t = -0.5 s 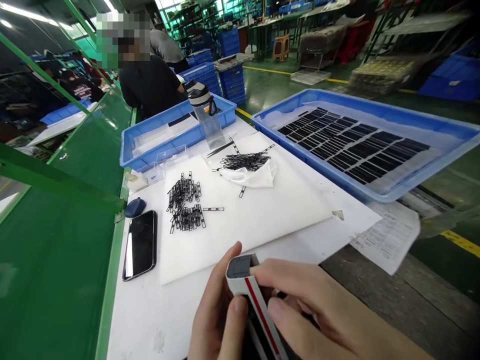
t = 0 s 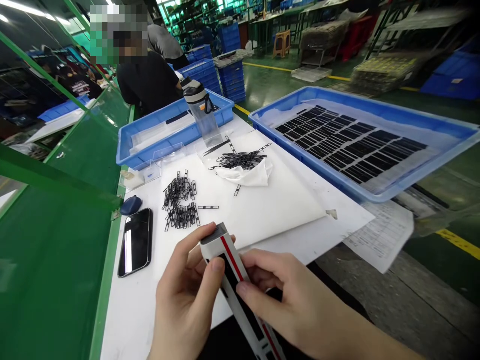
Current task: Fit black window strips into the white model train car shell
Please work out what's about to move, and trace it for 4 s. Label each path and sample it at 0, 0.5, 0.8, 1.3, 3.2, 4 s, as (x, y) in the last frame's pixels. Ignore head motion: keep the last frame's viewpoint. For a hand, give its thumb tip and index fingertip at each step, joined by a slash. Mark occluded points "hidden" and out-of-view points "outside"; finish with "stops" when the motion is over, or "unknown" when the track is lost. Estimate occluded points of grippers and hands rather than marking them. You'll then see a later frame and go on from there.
white model train car shell with red stripe: (244, 305) (236, 300) (219, 300) (214, 287) (201, 298) (242, 247)
left hand: (220, 250)/(211, 227) (214, 232)/(194, 210) (187, 224)/(170, 205) (168, 219)/(155, 205) (165, 244)/(179, 228) (247, 292)/(237, 238)
right hand: (236, 289)/(227, 292) (221, 302)/(228, 293) (215, 306)/(219, 299) (211, 294)/(213, 294) unknown

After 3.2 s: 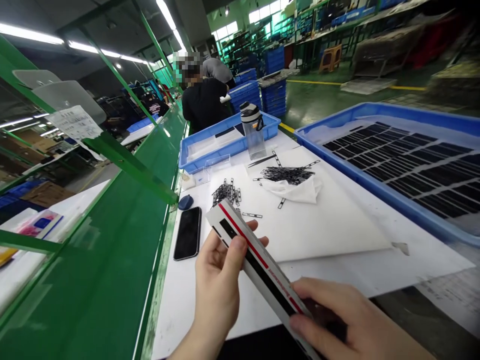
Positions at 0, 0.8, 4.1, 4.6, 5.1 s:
white model train car shell with red stripe: (269, 282) (314, 253) hidden outside outside
left hand: (243, 231)/(245, 222) (305, 294)/(292, 243) unknown

